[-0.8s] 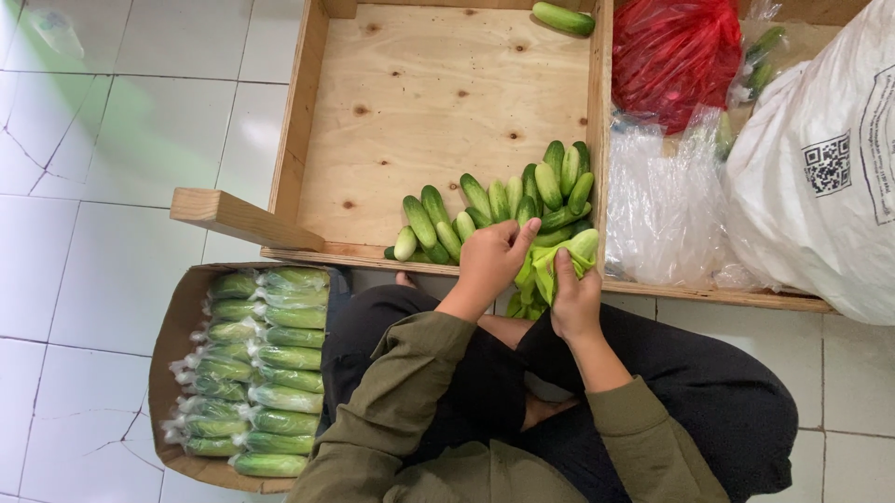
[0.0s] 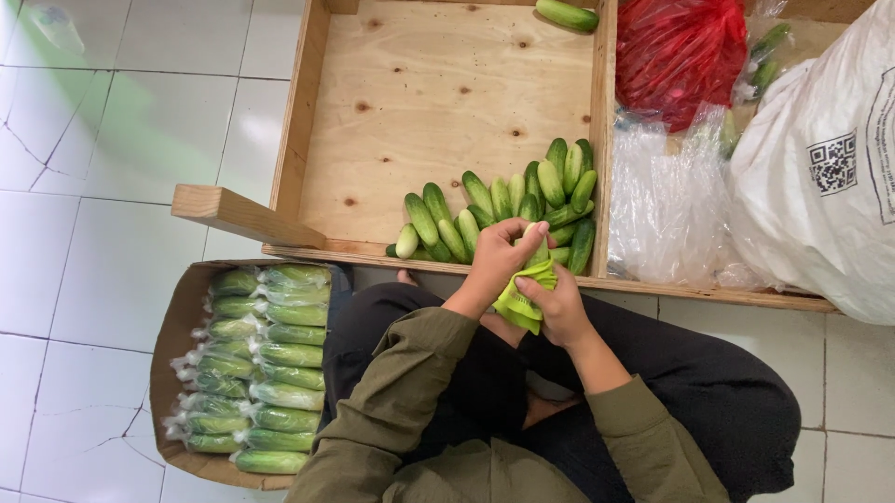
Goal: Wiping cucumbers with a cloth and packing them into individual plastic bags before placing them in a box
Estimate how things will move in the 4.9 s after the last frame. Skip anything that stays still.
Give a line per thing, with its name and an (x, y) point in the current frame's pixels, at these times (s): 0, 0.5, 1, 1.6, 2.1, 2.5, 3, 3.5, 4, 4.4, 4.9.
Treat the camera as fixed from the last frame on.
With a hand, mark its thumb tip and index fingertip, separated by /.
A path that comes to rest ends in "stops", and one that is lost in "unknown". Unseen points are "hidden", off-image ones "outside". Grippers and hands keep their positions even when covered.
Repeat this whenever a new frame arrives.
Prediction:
green cucumber with pale tip: (536, 254) (512, 243) (497, 239) (506, 260) (626, 314) (634, 315) (630, 313) (688, 308) (704, 315) (654, 317) (544, 319)
lime green cloth: (526, 296) (515, 280) (515, 278) (523, 264) (514, 251) stops
narrow clear plastic bag: hidden hidden hidden hidden hidden hidden hidden (629, 248) (642, 273) (624, 319) (493, 305)
left hand: (550, 224)/(550, 237) (499, 203)/(500, 224) (475, 188)/(488, 199) (490, 209)/(499, 224) (615, 251)/(629, 272) (621, 262)/(630, 233) (609, 252)/(607, 247) (635, 265)/(627, 258) (616, 287)/(611, 282) (548, 366)/(556, 361) (490, 271)/(504, 263)
right hand: (517, 284)/(519, 266) (508, 277)/(528, 249) (517, 275)/(518, 262) (556, 263)/(552, 243) (616, 331)/(630, 307) (630, 330)/(632, 314) (628, 327)/(627, 312) (683, 311)/(679, 299) (693, 305)/(696, 304) (603, 317)/(637, 308) (513, 334)/(539, 309)

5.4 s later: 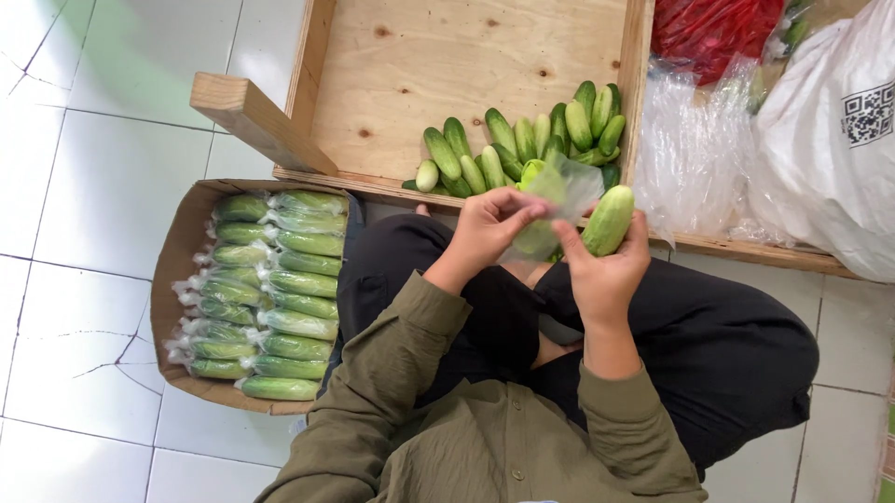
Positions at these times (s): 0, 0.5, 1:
green cucumber with pale tip: (607, 222) (655, 207) (629, 253)
narrow clear plastic bag: (557, 204) (558, 213) (558, 232)
right hand: (558, 218)/(597, 211) (646, 224)/(651, 195) (615, 263)/(658, 250)

